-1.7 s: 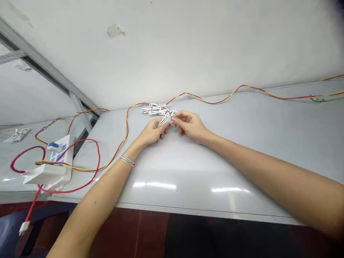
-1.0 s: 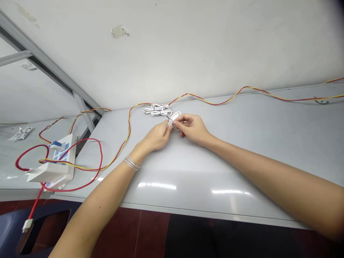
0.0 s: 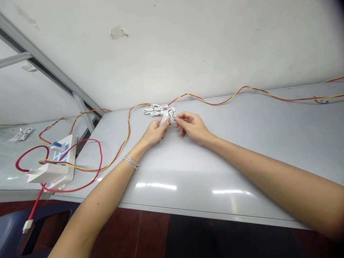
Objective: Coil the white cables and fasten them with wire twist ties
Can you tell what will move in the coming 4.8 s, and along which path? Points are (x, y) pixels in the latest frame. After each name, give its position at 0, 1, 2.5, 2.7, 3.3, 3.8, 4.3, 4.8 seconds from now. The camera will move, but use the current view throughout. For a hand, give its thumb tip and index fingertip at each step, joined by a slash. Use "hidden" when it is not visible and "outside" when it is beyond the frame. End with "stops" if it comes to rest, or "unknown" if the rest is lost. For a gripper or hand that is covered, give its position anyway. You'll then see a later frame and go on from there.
right hand: (172, 118)/(176, 122) (173, 116)/(176, 119) (172, 122)/(175, 124) (172, 123)/(175, 125) (173, 125)/(175, 128) (173, 127)/(176, 131) (173, 126)/(176, 130) (172, 124)/(174, 127)

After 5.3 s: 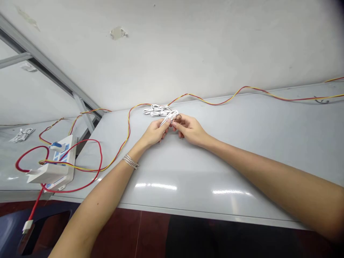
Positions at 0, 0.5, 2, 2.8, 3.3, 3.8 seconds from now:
left hand: (172, 118)/(170, 128) (174, 121)/(171, 129) (169, 119)/(169, 127) (176, 129)/(175, 127) unknown

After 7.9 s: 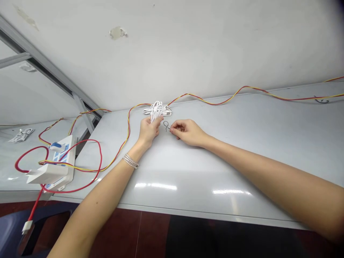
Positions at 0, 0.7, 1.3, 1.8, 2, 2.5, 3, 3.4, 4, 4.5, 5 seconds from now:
left hand: (164, 116)/(159, 121) (161, 116)/(161, 119) (162, 117)/(162, 118) (166, 119)/(162, 121) (170, 122)/(164, 122) (168, 122)/(163, 123) (167, 120)/(160, 125) (165, 117)/(163, 121) (164, 120)/(165, 118) stops
right hand: (171, 131)/(171, 133) (170, 133)/(171, 136) (171, 131)/(171, 135) (172, 128)/(172, 130) (172, 127)/(172, 130) (172, 128)/(173, 131) (172, 126)/(174, 129) stops

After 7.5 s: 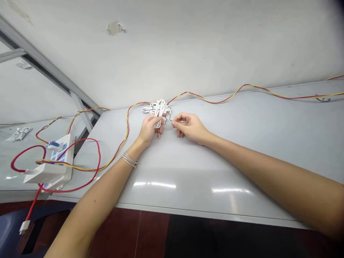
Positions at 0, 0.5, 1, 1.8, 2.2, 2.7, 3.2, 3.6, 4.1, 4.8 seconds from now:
left hand: (163, 116)/(166, 115) (169, 121)/(165, 123) (171, 123)/(168, 124) (169, 119)/(166, 121) (168, 120)/(167, 119) (174, 124)/(165, 123) (169, 119)/(161, 118) stops

